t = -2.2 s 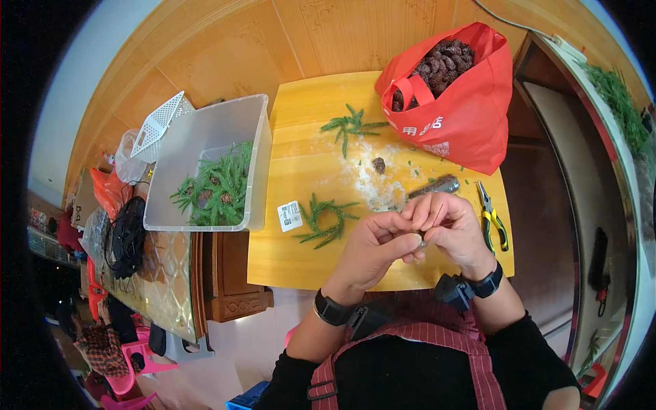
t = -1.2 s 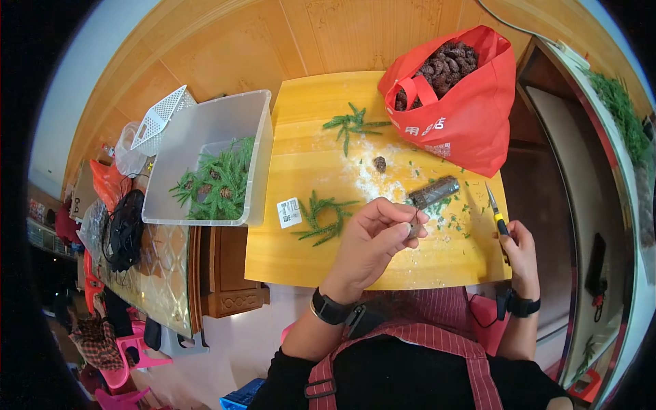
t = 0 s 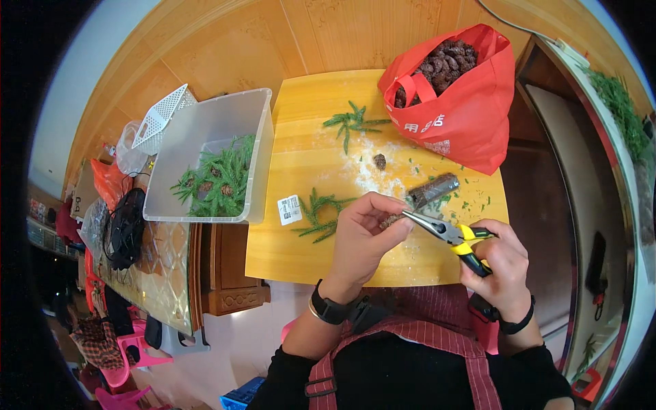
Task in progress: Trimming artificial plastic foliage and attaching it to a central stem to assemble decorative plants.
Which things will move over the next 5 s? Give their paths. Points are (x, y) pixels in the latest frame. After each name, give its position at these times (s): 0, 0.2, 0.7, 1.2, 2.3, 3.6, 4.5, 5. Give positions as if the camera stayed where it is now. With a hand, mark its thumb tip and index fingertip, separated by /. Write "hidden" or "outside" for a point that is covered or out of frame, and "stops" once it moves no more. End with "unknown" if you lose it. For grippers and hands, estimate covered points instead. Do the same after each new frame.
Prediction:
yellow and black needle-nose pliers: (462, 240) (478, 236) (460, 243) (463, 246) (459, 234) (493, 217) (487, 222) (487, 222)
small pine cone with wire: (394, 222) (403, 225) (409, 228) (411, 222) (403, 214) (401, 198) (436, 226) (434, 243)
small green artificial foliage wreath: (326, 214) (326, 214) (326, 214) (326, 214) (326, 214) (326, 214) (326, 214) (345, 205)
left hand: (406, 225)/(399, 209) (404, 226)/(399, 212) (410, 230)/(404, 217) (400, 218)/(402, 207) (403, 216)/(404, 207) (400, 205)/(393, 194) (384, 227)/(369, 208) (350, 217)/(338, 194)
right hand: (469, 258)/(481, 255) (481, 261)/(492, 255) (468, 271)/(478, 262) (464, 270)/(476, 263) (462, 258)/(476, 252) (492, 240)/(505, 239) (447, 218)/(433, 214) (441, 231)/(429, 224)

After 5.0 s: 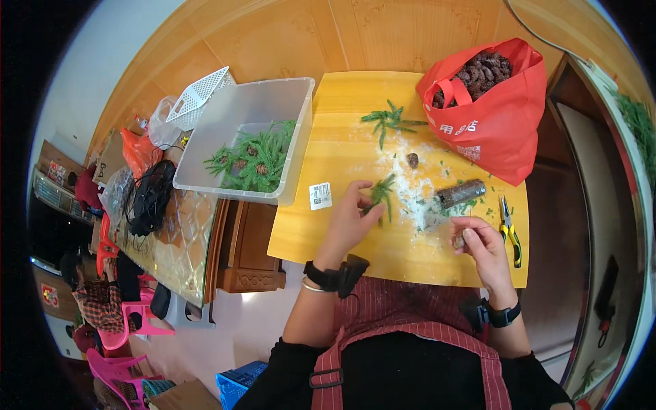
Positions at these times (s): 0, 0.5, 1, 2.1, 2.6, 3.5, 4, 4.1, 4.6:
small pine cone with wire: (458, 242) (441, 231) (446, 235) (475, 243) (474, 243) (492, 250) (455, 244) (454, 243) (456, 237)
small green artificial foliage wreath: (377, 196) (416, 212) (416, 220) (445, 218) (443, 222) (451, 212) (456, 210) (454, 210) (459, 216)
left hand: (381, 208)/(372, 185) (407, 219)/(407, 191) (410, 224)/(414, 197) (431, 223)/(424, 205) (442, 227)/(442, 207) (428, 224)/(428, 217) (429, 230)/(430, 225) (427, 230)/(427, 225) (431, 234)/(433, 228)
right hand: (467, 231)/(455, 224) (444, 231)/(432, 220) (443, 242)/(440, 229) (484, 242)/(475, 236) (477, 238)/(462, 230) (485, 254)/(483, 234) (447, 258)/(460, 235) (446, 257)/(461, 239) (447, 250)/(464, 233)

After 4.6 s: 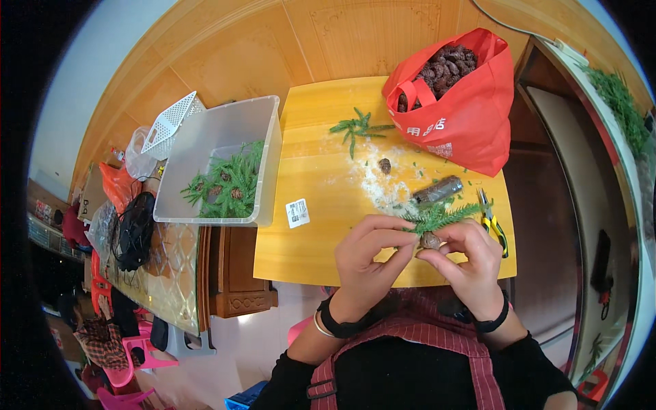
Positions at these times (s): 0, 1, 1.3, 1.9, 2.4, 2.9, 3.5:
small pine cone with wire: (432, 241) (423, 238) (421, 242) (422, 276) hidden hidden hidden
small green artificial foliage wreath: (430, 220) (419, 222) (420, 226) (425, 260) (423, 255) (425, 249) (431, 245)
left hand: (406, 241)/(406, 236) (419, 251)/(411, 229) (416, 257)/(409, 235) (421, 285)/(421, 264) (425, 279)/(414, 229) (435, 258)/(419, 227) (426, 245)/(427, 226)
right hand: (425, 254)/(439, 235) (425, 251)/(437, 237) (423, 258)/(440, 240) (426, 271)/(422, 216) (430, 262)/(436, 230) (430, 250)/(443, 240) (435, 250)/(449, 240)

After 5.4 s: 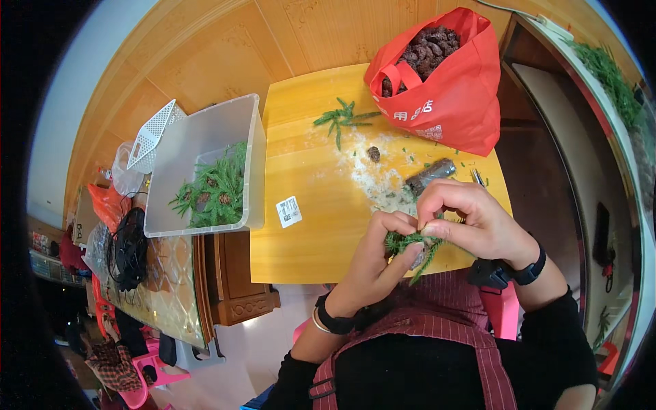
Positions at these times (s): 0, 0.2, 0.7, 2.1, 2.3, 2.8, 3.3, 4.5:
yellow and black needle-nose pliers: (479, 181) (479, 181) (479, 181) (506, 203) (476, 226) (454, 236) (454, 230) (467, 213)
small pine cone with wire: (416, 258) hidden hidden (372, 260) (367, 267) (364, 277) (365, 275) (381, 250)
small green artificial foliage wreath: (415, 244) (408, 241) (410, 229) (386, 252) (383, 257) (381, 271) (384, 270) (396, 237)
left hand: (414, 247)/(408, 230) (417, 246)/(408, 231) (420, 236)/(411, 225) (372, 243)/(374, 221) (367, 252)/(373, 233) (366, 262)/(372, 243) (373, 263)/(375, 242) (387, 238)/(375, 218)
right hand: (427, 231)/(428, 223) (425, 230)/(427, 223) (426, 219)/(430, 202) (516, 219)/(504, 210) (495, 244)/(494, 233) (481, 246)/(480, 241) (482, 236)/(482, 228) (495, 233)/(499, 222)

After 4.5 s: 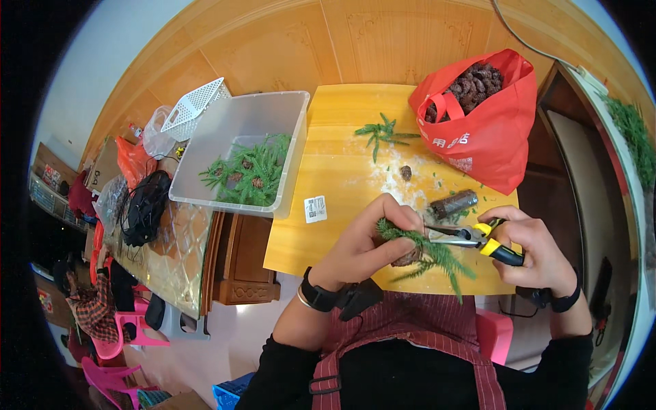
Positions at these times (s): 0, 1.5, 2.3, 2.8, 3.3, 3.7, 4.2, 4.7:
small pine cone with wire: (405, 255) (401, 266) (410, 269) (409, 267) (408, 266) (419, 241) (416, 248) (413, 269)
small green artificial foliage wreath: (420, 247) (419, 262) (427, 264) (414, 218) (425, 263) (421, 230) (429, 241) (429, 267)
left hand: (412, 246)/(405, 226) (407, 251)/(409, 237) (414, 251)/(415, 235) (415, 229)/(411, 218) (415, 247)/(414, 233) (418, 237)/(417, 225) (418, 240)/(415, 227) (419, 252)/(418, 239)
right hand: (504, 263)/(510, 253) (491, 263)/(497, 255) (488, 259)/(496, 250) (495, 262)/(504, 254) (486, 262)/(497, 255) (489, 262)/(496, 255) (491, 262)/(498, 256) (487, 268)/(495, 259)

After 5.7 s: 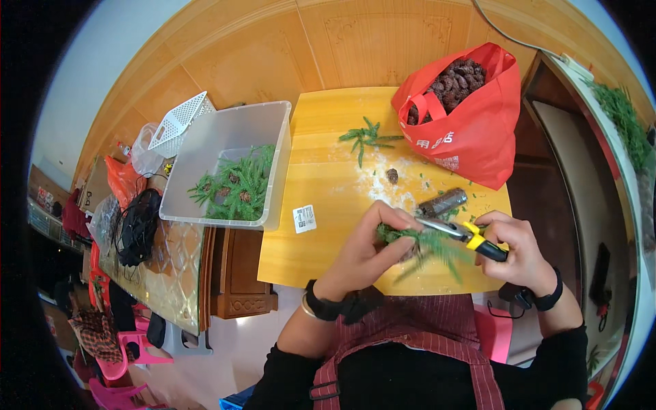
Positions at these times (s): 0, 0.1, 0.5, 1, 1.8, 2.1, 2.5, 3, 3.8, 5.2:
yellow and black needle-nose pliers: (470, 236) (469, 231) (490, 234) (476, 241) (474, 248) (477, 257) (484, 269) (501, 248) (489, 241) (492, 233)
small green artificial foliage wreath: (418, 241) (414, 220) (405, 226) (405, 229) (401, 240) (401, 246) (407, 253) (404, 244) (409, 243) (414, 246)
left hand: (408, 245)/(401, 228) (409, 236)/(407, 225) (410, 239)/(401, 217) (411, 240)/(408, 222) (408, 253)/(400, 234) (405, 257)/(400, 241) (408, 263)/(415, 247) (408, 259)/(400, 237) (412, 255)/(407, 238) (419, 259)/(415, 238)
right hand: (483, 260)/(492, 252) (484, 256)/(493, 249) (500, 260)/(508, 253) (492, 262)/(502, 260) (489, 264)/(502, 259) (487, 276)/(507, 263) (499, 282)/(505, 279) (502, 286)/(510, 272) (502, 259)/(511, 245) (504, 247)/(515, 238)

